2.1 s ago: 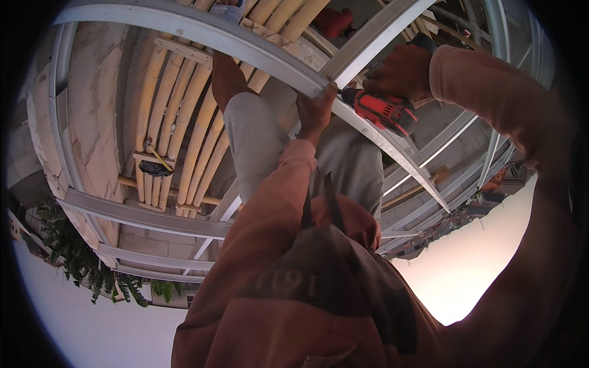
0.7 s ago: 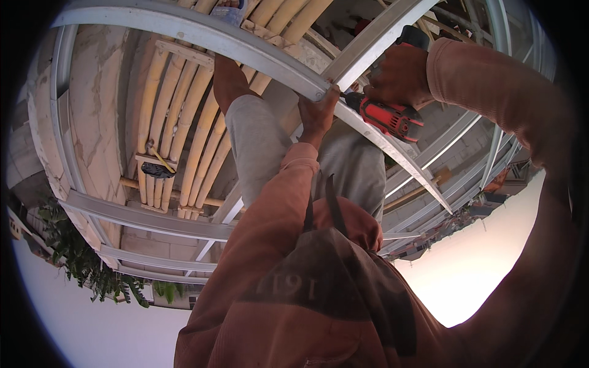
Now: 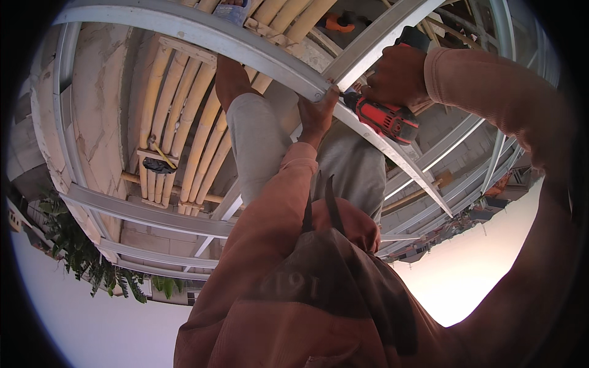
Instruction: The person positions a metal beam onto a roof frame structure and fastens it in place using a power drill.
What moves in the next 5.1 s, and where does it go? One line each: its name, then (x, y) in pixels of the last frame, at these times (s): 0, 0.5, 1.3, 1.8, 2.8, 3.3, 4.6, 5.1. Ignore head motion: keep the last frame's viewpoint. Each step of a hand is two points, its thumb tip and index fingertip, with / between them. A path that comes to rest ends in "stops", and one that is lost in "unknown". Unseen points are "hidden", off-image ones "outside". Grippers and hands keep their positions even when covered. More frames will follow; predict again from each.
left hand: (337, 88)/(326, 79) (340, 93)/(329, 85) (339, 88)/(330, 81) (340, 90)/(332, 82) (342, 89)/(327, 81) (328, 122)/(304, 94) (336, 111)/(320, 91) (336, 110)/(322, 93)
right hand: (397, 96)/(380, 85) (396, 99)/(387, 89) (394, 91)/(380, 83) (396, 96)/(383, 85) (396, 98)/(379, 86) (393, 99)/(375, 91) (401, 105)/(359, 92) (399, 102)/(359, 94)

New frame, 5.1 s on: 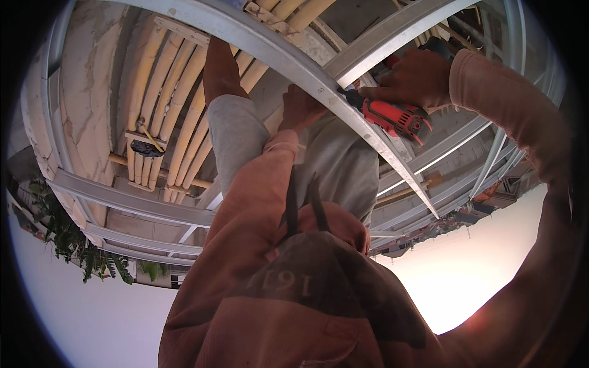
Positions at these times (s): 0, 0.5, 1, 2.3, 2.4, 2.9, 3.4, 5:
red and black cordless drill: (394, 116) (387, 125) (392, 125) (392, 130) (391, 129) (389, 127) (392, 123) (387, 117)
left hand: (332, 105)/(319, 85) (321, 99)/(315, 81) (337, 110)/(320, 84) (330, 103)/(321, 87) (327, 103)/(319, 89) (328, 101)/(320, 89) (330, 103)/(320, 89) (330, 107)/(323, 93)
right hand: (401, 106)/(360, 93) (397, 116)/(358, 96) (401, 116)/(368, 94) (404, 123)/(386, 99) (403, 121)/(385, 98) (401, 121)/(382, 99) (401, 115)/(385, 94) (389, 134)/(378, 80)

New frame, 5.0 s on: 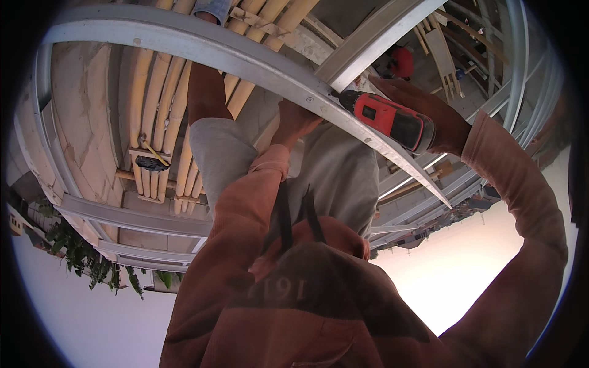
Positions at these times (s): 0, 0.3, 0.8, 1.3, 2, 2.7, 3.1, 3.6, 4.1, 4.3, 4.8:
red and black cordless drill: (388, 118) (392, 123) (393, 125) (391, 127) (388, 130) (380, 118) (393, 104) (475, 123) (436, 164) (429, 170) (421, 181)
left hand: (329, 107)/(320, 92) (326, 105)/(319, 95) (330, 109)/(320, 93) (327, 109)/(321, 95) (328, 110)/(323, 92) (317, 110)/(310, 95) (319, 110)/(311, 95) (319, 109)/(308, 89) (295, 110)/(290, 89) (268, 120)/(267, 106) (304, 143)/(291, 132)
right hand: (392, 136)/(375, 77) (398, 151)/(377, 102) (400, 150)/(380, 109) (390, 145)/(373, 104) (395, 139)/(385, 112) (389, 135)/(378, 106) (399, 130)/(381, 95) (460, 135)/(455, 117) (427, 165)/(422, 154) (422, 170)/(418, 157) (414, 181)/(411, 169)

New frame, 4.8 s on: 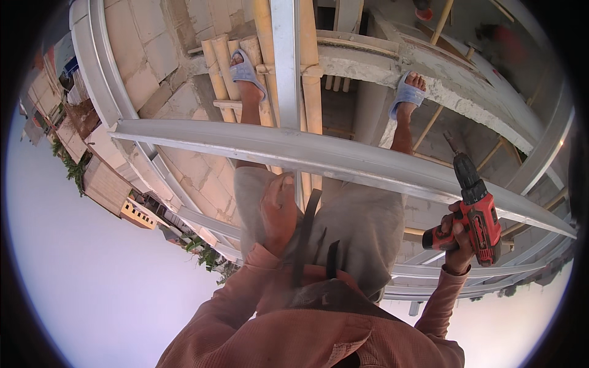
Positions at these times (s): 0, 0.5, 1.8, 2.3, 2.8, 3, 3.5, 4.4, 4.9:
red and black cordless drill: (477, 224) (493, 250) (517, 201) (520, 199) (520, 198) (524, 198) (528, 196) (373, 194) (335, 152)
left hand: (292, 184)/(288, 175) (304, 161)/(287, 128) (273, 146)/(266, 113) (276, 150)/(272, 118) (290, 148)/(286, 117) (296, 145)/(288, 115) (304, 170)/(276, 158) (308, 186)/(290, 175) (307, 190)/(288, 181)
right hand: (460, 225)/(465, 203) (476, 250)/(490, 229) (525, 201)/(515, 187) (528, 197)/(516, 184) (533, 199)/(521, 179) (537, 199)/(528, 181) (541, 202)/(532, 179) (380, 210)/(374, 191) (342, 143)/(323, 139)

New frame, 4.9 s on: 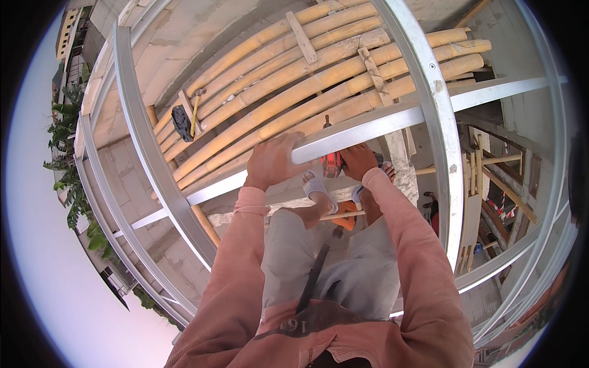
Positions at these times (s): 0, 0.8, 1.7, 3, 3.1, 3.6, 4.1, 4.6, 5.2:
red and black cordless drill: (332, 163) (345, 127) (356, 115) (348, 122) (349, 124) (351, 124) (346, 126) stops
left hand: (314, 162)/(297, 133) (325, 156)/(306, 125) (320, 147)/(302, 118) (303, 105)/(312, 107) (304, 107)/(314, 108) (305, 110)/(314, 112) (306, 112)/(311, 117) (307, 109)/(313, 116) (310, 102)/(319, 105)
right hand: (346, 164)/(338, 144) (324, 111)/(319, 96) (340, 101)/(339, 97) (346, 136)/(336, 118) (347, 137)/(336, 118) (347, 136)/(339, 116) (344, 142)/(337, 126) (344, 140)/(338, 126) (353, 123)/(336, 114)

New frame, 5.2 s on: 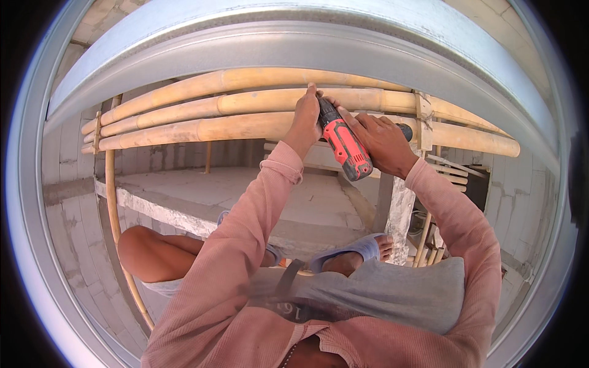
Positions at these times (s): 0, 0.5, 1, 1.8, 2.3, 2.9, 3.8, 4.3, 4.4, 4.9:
red and black cordless drill: (347, 145) (363, 96) (379, 97) (379, 97) (379, 97) (379, 97) (379, 97) (387, 92) (391, 92) (366, 91)
left hand: (310, 85)/(321, 94) (290, 108)/(285, 80) (254, 140)/(263, 96) (256, 139)/(262, 95) (254, 141)/(262, 97) (265, 109)/(265, 85) (271, 106)/(266, 82) (279, 110)/(273, 86) (281, 109)/(276, 84) (267, 113)/(263, 95)
right hand: (360, 142)/(345, 112) (377, 109)/(379, 86) (436, 166)/(454, 154) (407, 218)/(413, 225) (405, 219)/(411, 226) (406, 218)/(411, 225) (412, 174)/(422, 172) (396, 120)/(407, 93) (395, 111)/(411, 86) (361, 123)/(380, 108)

